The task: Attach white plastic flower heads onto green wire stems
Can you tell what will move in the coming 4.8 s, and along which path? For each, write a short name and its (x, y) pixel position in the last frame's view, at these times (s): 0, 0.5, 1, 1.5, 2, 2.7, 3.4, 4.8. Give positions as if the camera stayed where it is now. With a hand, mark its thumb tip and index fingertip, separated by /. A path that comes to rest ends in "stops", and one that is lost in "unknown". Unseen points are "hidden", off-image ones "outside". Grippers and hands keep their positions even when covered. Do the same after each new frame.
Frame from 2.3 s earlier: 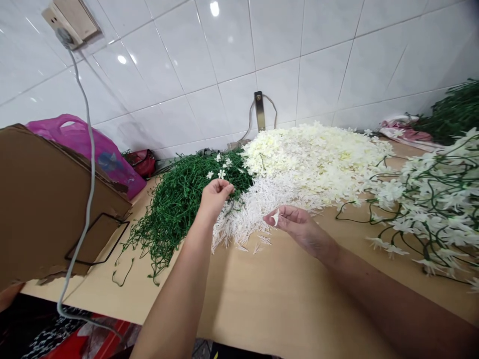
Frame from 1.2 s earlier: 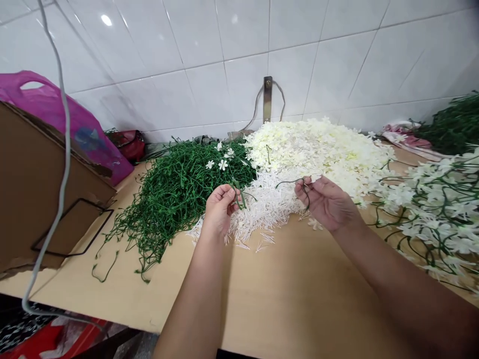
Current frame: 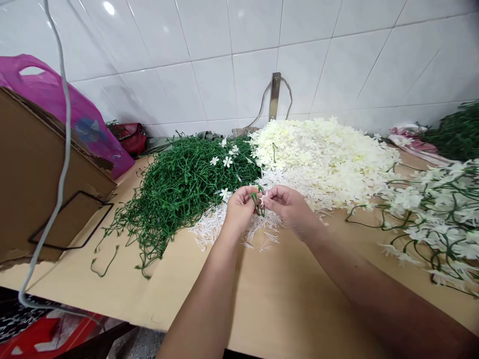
green wire stem: (258, 202) (248, 222) (263, 304) (257, 206) (271, 215) (270, 217) (271, 218) (278, 220)
white plastic flower head: (264, 198) (264, 230) (263, 269) (274, 197) (280, 212) (281, 210) (280, 212) (286, 206)
left hand: (266, 194)/(258, 194) (257, 191)/(247, 193) (206, 179)/(198, 183) (264, 203)/(261, 204) (277, 210)/(271, 214) (277, 211)/(270, 216) (279, 209)/(268, 215) (284, 204)/(279, 210)
right hand: (259, 199)/(267, 202) (261, 223)/(270, 226) (261, 269)/(273, 271) (271, 197)/(275, 198) (281, 213)/(285, 218) (283, 211)/(290, 217) (277, 214)/(283, 218) (286, 207)/(291, 212)

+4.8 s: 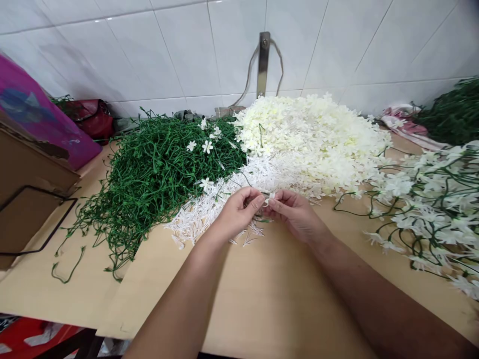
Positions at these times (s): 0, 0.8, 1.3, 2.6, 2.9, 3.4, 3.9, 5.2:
green wire stem: (260, 214) (232, 190) (261, 238) (261, 270) stops
white plastic flower head: (269, 199) (253, 185) (306, 248) (300, 292) stops
left hand: (267, 197)/(262, 203) (225, 176)/(225, 178) (276, 217)/(273, 218) (279, 207)/(274, 202) (273, 201)/(264, 202) (270, 200)/(261, 201) (268, 201)/(263, 201) (273, 199)/(267, 198)
right hand: (269, 201)/(275, 205) (267, 220)/(268, 218) (284, 210)/(284, 212) (280, 204)/(283, 203) (281, 200)/(282, 194) (273, 200)/(274, 200) stops

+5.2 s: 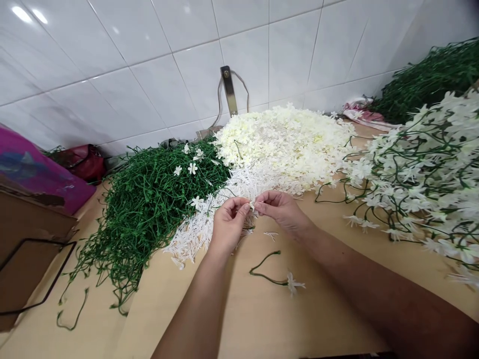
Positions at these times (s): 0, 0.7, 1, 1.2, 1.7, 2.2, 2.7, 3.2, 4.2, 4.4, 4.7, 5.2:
green wire stem: (254, 271) (254, 271) (254, 271) (267, 255) (257, 229) (259, 229) (256, 232) (259, 227) (259, 232) (259, 233) (258, 232) (260, 241)
white plastic flower head: (292, 285) (292, 285) (292, 285) (284, 260) (251, 248) (251, 247) (261, 249) (257, 240) (265, 243) (266, 243) (262, 243) (272, 241)
white plastic flower head: (252, 204) (268, 204) (269, 201) (269, 201) (268, 224) (266, 222) (262, 226) (264, 223) (263, 225) (263, 225) (263, 223) (266, 221)
left hand: (254, 205)/(250, 205) (266, 219)/(260, 222) (274, 253)/(278, 254) (267, 239)/(271, 241) (267, 224)/(259, 223) (268, 225)/(259, 225) (267, 223)/(259, 225) (267, 222)/(260, 223) (264, 224)/(256, 232) (265, 225)/(256, 233) (266, 223)/(257, 231) (265, 221)/(261, 231)
right hand: (254, 206)/(258, 206) (262, 200)/(268, 199) (267, 198)/(271, 198) (272, 202)/(276, 203) (268, 225)/(273, 227) (269, 223)/(274, 224) (264, 228)/(270, 227) (263, 225)/(271, 226) (260, 229)/(269, 228) (260, 230)/(268, 229) (260, 228)/(268, 228) (267, 223)/(271, 222)

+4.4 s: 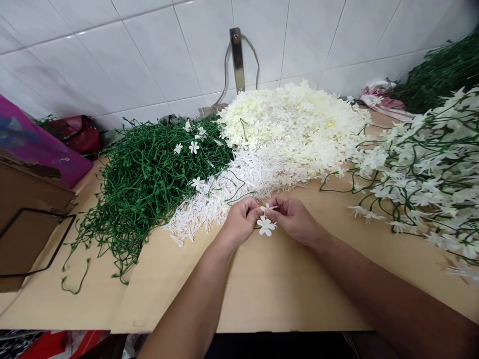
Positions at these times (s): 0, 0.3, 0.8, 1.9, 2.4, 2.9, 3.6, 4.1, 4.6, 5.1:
green wire stem: (260, 216) (258, 216) (260, 225) (258, 214) hidden outside (422, 258) stops
white plastic flower head: (266, 226) (262, 227) (272, 225) (267, 213) hidden outside (386, 250) stops
thin white plastic stamen: hidden hidden hidden hidden hidden (264, 224) (263, 209) (266, 206) (269, 207) (278, 206)
left hand: (266, 209)/(256, 216) (268, 206)/(257, 214) (267, 204)/(262, 214) (269, 205)/(259, 216) (264, 198)/(266, 207) (239, 188)/(244, 195) (255, 203)/(258, 197) (261, 210)/(263, 214) (267, 206)/(262, 210) (267, 200)/(260, 212)
right hand: (262, 213)/(270, 213) (262, 211)/(270, 212) (269, 207)/(273, 206) (260, 217)/(270, 211) outside (281, 213)/(283, 208) (272, 212)/(273, 214) (270, 208)/(274, 209) (268, 216)/(270, 211) (276, 207)/(278, 212)

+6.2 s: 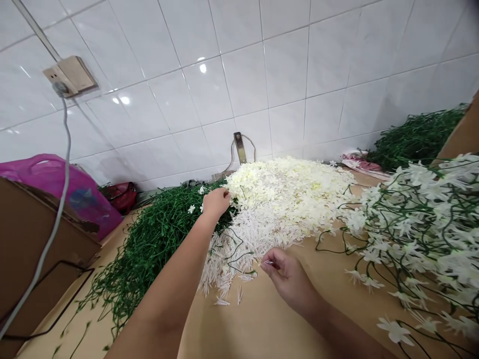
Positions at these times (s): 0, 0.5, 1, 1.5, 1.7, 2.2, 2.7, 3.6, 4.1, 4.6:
white plastic flower head: (229, 191) (228, 201) (264, 252) (265, 256) (264, 256) (264, 257) (263, 261) (264, 262) (270, 260) (268, 262)
green wire stem: (242, 264) (242, 264) (242, 264) (242, 264) (242, 264) (242, 264) (242, 264) (242, 264) (242, 264) (250, 271)
thin white plastic stamen: (267, 262) (273, 259) (271, 253) (272, 256) (274, 257) (271, 258) (268, 262) (269, 262) (275, 257) (273, 258)
left hand: (230, 197)/(230, 199) (225, 201)/(225, 199) (269, 254)/(264, 250) (267, 256)/(266, 254) (267, 258)/(264, 255) (265, 257)/(263, 255) (269, 263)/(266, 260) (266, 258)/(263, 263) (245, 249)/(243, 251) (255, 266)/(259, 265)
right hand: (263, 264)/(265, 270) (266, 258)/(268, 265) (269, 254)/(270, 258) (268, 256)/(270, 260) (268, 257)/(269, 262) (268, 259)/(267, 264) (267, 262)/(266, 269) (262, 264)/(268, 264) (268, 260)/(275, 263) (267, 260)/(273, 264)

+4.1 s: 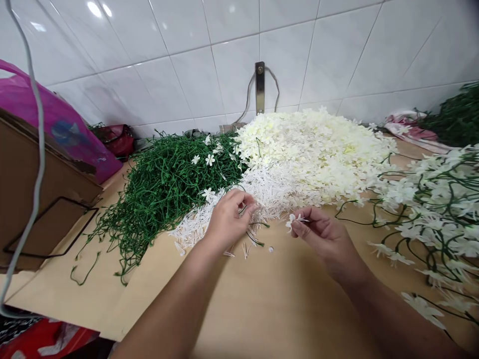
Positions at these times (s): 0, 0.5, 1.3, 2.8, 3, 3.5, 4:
white plastic flower head: (292, 222) (287, 224) (287, 220) (282, 220) stops
green wire stem: (254, 232) (265, 232) (266, 239) (267, 234) stops
thin white plastic stamen: (302, 220) (297, 221) (294, 219) (290, 221) (289, 223) (287, 221) hidden
left hand: (257, 207)/(255, 209) (265, 226)/(269, 226) (280, 224)/(280, 223) (283, 215)/(273, 225) stops
right hand: (290, 222)/(297, 226) (288, 222)/(292, 227) (288, 222)/(289, 225) (280, 224)/(287, 227) (279, 225)/(286, 230) (278, 226)/(283, 230) (282, 222)/(285, 229)

